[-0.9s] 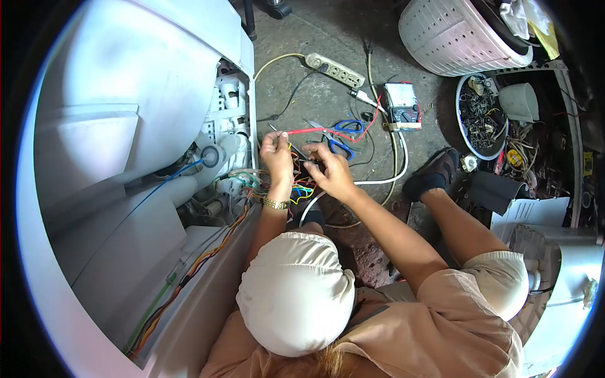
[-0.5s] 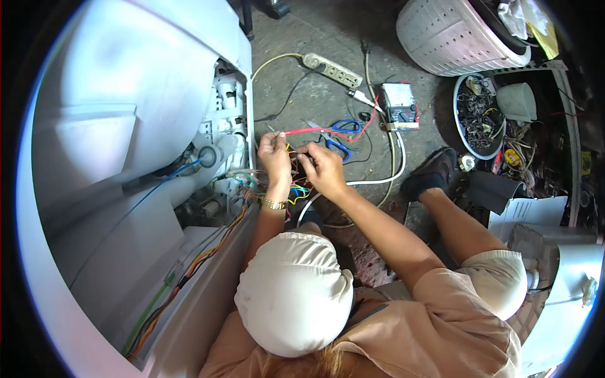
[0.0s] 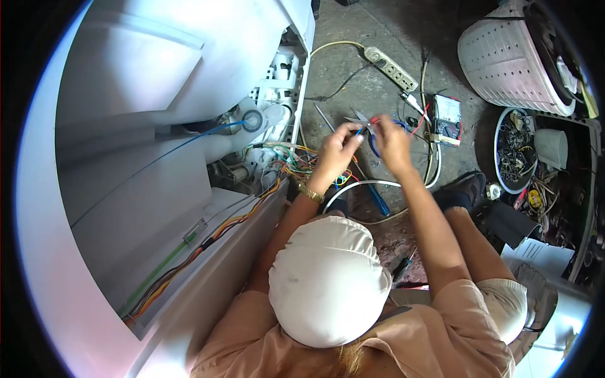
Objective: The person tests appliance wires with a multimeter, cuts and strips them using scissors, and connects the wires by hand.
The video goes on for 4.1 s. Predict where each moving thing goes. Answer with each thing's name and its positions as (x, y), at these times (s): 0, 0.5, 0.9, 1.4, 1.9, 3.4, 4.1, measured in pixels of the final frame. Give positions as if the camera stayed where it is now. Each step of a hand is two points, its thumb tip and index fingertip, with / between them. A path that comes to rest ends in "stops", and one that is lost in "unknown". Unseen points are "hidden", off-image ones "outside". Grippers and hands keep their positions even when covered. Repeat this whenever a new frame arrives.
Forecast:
red multimeter probe: (376, 121) (456, 121) stops
bundle of multicolored appliance wires: (307, 165) (307, 165) (307, 165) (307, 165) (307, 165) (321, 171) (326, 135)
left hand: (361, 141)/(358, 132) (332, 188)/(337, 172) (334, 183)/(340, 168) (332, 182)/(340, 168) (331, 183)/(339, 170) (329, 191)/(333, 186) (353, 174)/(356, 153)
right hand: (374, 127)/(377, 122) (263, 163)/(258, 157) (262, 178)/(265, 177) (264, 181)/(265, 180) (261, 179)/(262, 178) (351, 116)/(360, 124) (362, 98)/(367, 99)

